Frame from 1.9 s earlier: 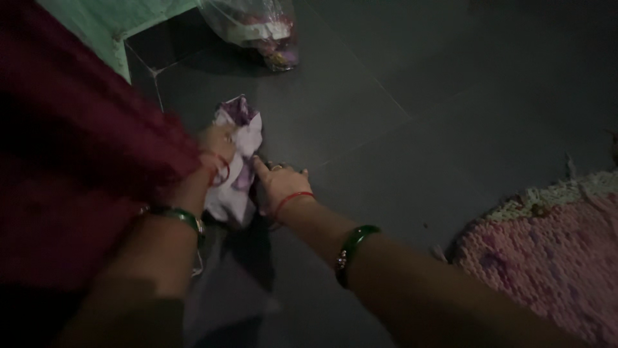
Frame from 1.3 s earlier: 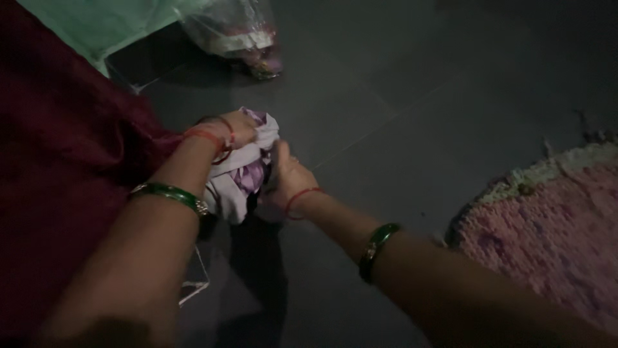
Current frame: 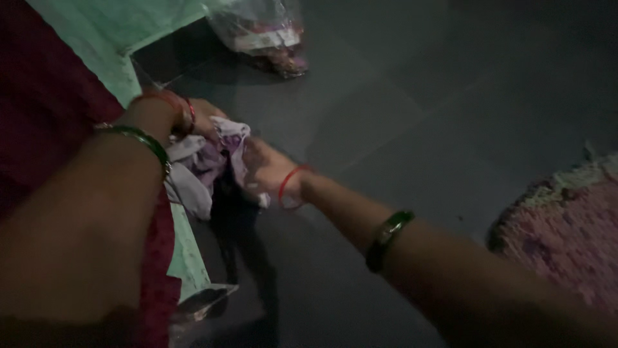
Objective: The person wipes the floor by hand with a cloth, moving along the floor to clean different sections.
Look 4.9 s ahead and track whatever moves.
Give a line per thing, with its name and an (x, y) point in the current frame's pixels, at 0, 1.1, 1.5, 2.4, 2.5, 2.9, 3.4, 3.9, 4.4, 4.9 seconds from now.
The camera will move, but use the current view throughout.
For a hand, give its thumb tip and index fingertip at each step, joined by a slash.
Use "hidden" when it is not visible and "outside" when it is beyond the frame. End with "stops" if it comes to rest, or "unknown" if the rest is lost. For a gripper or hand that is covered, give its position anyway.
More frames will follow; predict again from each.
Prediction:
purple and white cloth: (212, 164) (224, 159) (218, 143) (211, 132) (211, 131) (210, 134) (216, 147) (236, 160) (235, 165) (215, 146)
left hand: (258, 132)/(240, 104) (239, 150)/(220, 124) (234, 132)/(215, 107) (220, 121)/(202, 94) (219, 122)/(200, 95) (218, 124)/(198, 97) (227, 141)/(210, 111) (243, 160)/(231, 129) (243, 158)/(229, 130) (227, 137)/(209, 110)
right hand: (246, 177)/(248, 138) (265, 204)/(254, 154) (278, 216)/(259, 154) (279, 221)/(259, 159) (279, 220)/(259, 159) (280, 222)/(258, 161) (286, 216)/(264, 162) (279, 197)/(264, 162) (279, 196)/(263, 163) (274, 213)/(264, 159)

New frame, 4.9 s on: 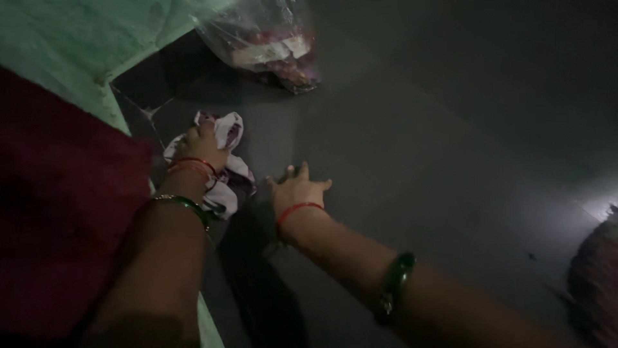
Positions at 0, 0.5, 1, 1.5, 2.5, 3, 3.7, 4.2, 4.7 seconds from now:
purple and white cloth: (214, 162) (208, 127) (202, 119) (203, 122) (241, 177) (240, 195) (231, 199) (226, 185) (244, 183)
left hand: (227, 152)/(207, 123) (220, 118)/(202, 88) (211, 111)/(196, 81) (211, 113)/(197, 84) (246, 175)/(237, 146) (246, 189)/(234, 161) (234, 185)/(222, 158) (234, 174)/(215, 150) (247, 188)/(257, 159)
right hand: (283, 238)/(268, 177) (264, 218)/(270, 170) (274, 214)/(271, 166) (280, 223)/(273, 175) (287, 221)/(285, 201) (293, 234)/(290, 217) (295, 255)/(282, 197) (297, 252)/(287, 204) (296, 251)/(280, 196)

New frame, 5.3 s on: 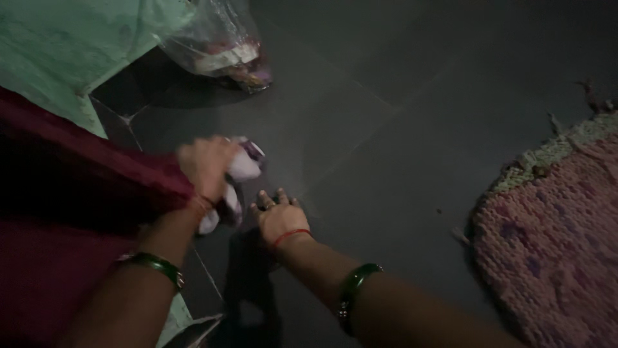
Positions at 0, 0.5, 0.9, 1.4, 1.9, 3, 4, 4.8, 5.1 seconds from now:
purple and white cloth: (227, 179) (196, 117) (230, 180) (225, 180) (196, 165) (225, 210) (220, 197) (180, 167) (182, 170)
left hand: (222, 159)/(232, 146) (136, 103)/(108, 82) (224, 164)/(205, 145) (226, 190)/(214, 165) (186, 175)/(180, 160) (229, 238)/(207, 209) (216, 215)/(202, 189) (184, 179)/(166, 159) (186, 182)/(168, 159)
right hand: (263, 233)/(252, 203) (269, 248)/(259, 208) (269, 255)/(256, 217) (264, 251)/(257, 227) (262, 262)/(269, 236) (275, 260)/(260, 226) (282, 243)/(271, 195) (285, 239)/(266, 190) (284, 237)/(267, 193)

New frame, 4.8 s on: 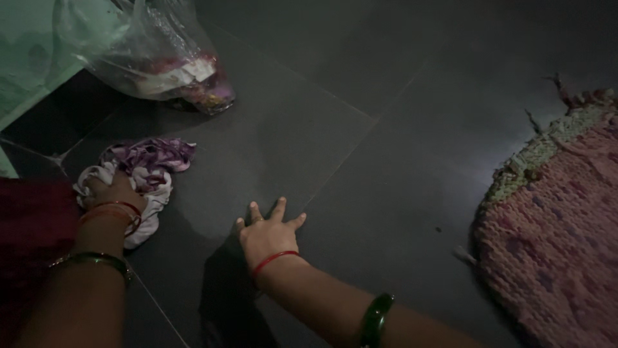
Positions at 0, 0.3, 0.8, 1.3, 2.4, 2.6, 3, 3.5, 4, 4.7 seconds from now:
purple and white cloth: (137, 184) (140, 188) (144, 202) (161, 213) (188, 226) (195, 242) (221, 242) (269, 229) (343, 239) (429, 275)
left hand: (141, 199)/(120, 175) (144, 203)/(121, 175) (147, 223)/(126, 196) (169, 238)/(143, 206) (196, 255)/(170, 239) (198, 247)/(175, 247) (219, 230)/(214, 217) (250, 184)/(255, 176) (282, 129)/(283, 120) outside
right hand: (259, 286)/(238, 220) (259, 281)/(238, 223) (252, 300)/(234, 232) (232, 294)/(222, 242) (228, 305)/(223, 250) (225, 305)/(220, 255) (239, 268)/(238, 239) (299, 224)/(296, 183) (361, 173)/(327, 143) unknown

